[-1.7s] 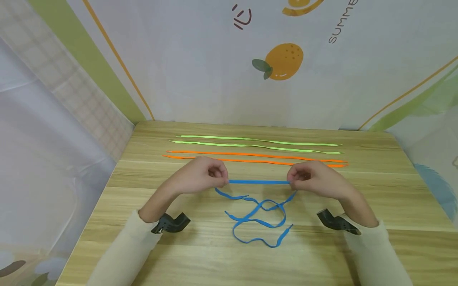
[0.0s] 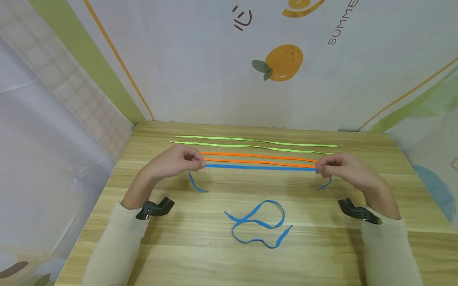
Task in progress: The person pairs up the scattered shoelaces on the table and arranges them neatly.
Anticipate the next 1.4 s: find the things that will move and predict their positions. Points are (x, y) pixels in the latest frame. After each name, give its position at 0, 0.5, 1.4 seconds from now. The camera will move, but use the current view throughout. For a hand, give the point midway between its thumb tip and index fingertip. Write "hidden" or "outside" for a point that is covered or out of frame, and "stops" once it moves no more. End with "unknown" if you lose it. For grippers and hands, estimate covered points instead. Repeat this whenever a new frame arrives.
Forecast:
left hand: (199, 167) (190, 165) (181, 161)
right hand: (318, 172) (326, 169) (342, 170)

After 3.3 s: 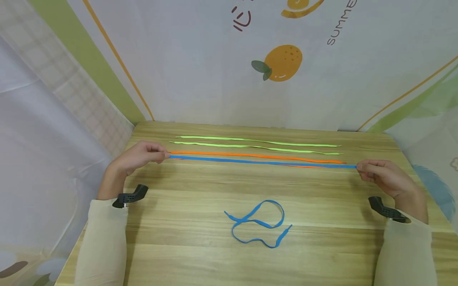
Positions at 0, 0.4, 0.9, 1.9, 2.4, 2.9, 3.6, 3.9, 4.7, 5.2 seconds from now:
blue shoelace: (262, 162) (262, 162) (262, 162) (260, 164) (258, 166) (257, 167) stops
left hand: (161, 158) (158, 159) (157, 160) (159, 162) (155, 164) (155, 165) (161, 167) stops
right hand: (357, 169) (357, 168) (356, 168) (351, 169) (348, 170) (347, 172) (344, 173) (343, 173) stops

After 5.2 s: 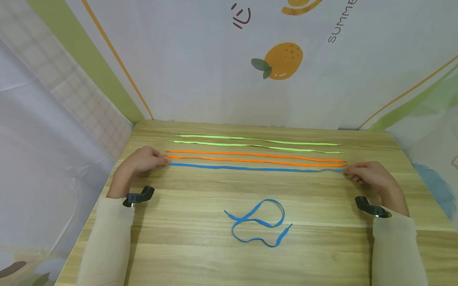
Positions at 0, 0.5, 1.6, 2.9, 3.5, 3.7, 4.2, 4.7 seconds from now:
left hand: (163, 166) (161, 165) (160, 162) (209, 181) (234, 213) (238, 219) (234, 220) (232, 217)
right hand: (341, 172) (342, 171) (345, 168) (298, 176) (277, 202) (276, 206) (278, 209) (277, 210)

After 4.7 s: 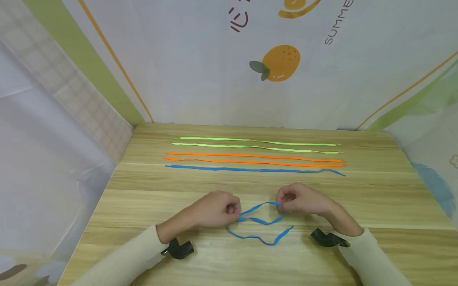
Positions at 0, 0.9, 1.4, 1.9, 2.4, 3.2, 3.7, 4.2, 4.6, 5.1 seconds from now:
blue shoelace: (257, 207) (250, 207) (247, 204) (244, 201) (243, 200) (246, 198) (255, 192) (260, 187) (261, 185) (263, 183)
left hand: (232, 218) (222, 210) (212, 206) (204, 202) (201, 201) (200, 206) (194, 199) (184, 192) (177, 190) (171, 185)
right hand: (276, 210) (288, 207) (300, 205) (311, 200) (321, 198) (333, 188) (344, 185) (351, 185) (353, 186) (356, 185)

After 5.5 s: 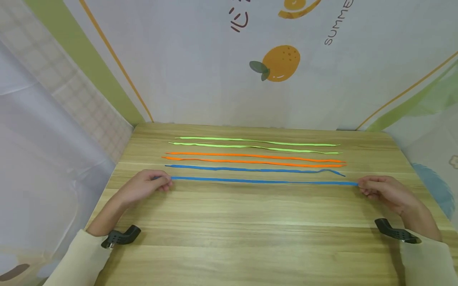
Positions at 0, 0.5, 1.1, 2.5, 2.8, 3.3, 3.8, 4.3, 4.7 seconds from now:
left hand: (167, 182) (163, 180) (162, 181) (163, 176) (160, 177) (158, 176) (166, 175) stops
right hand: (356, 184) (353, 185) (356, 185) (352, 182) (350, 182) (348, 184) (346, 185) stops

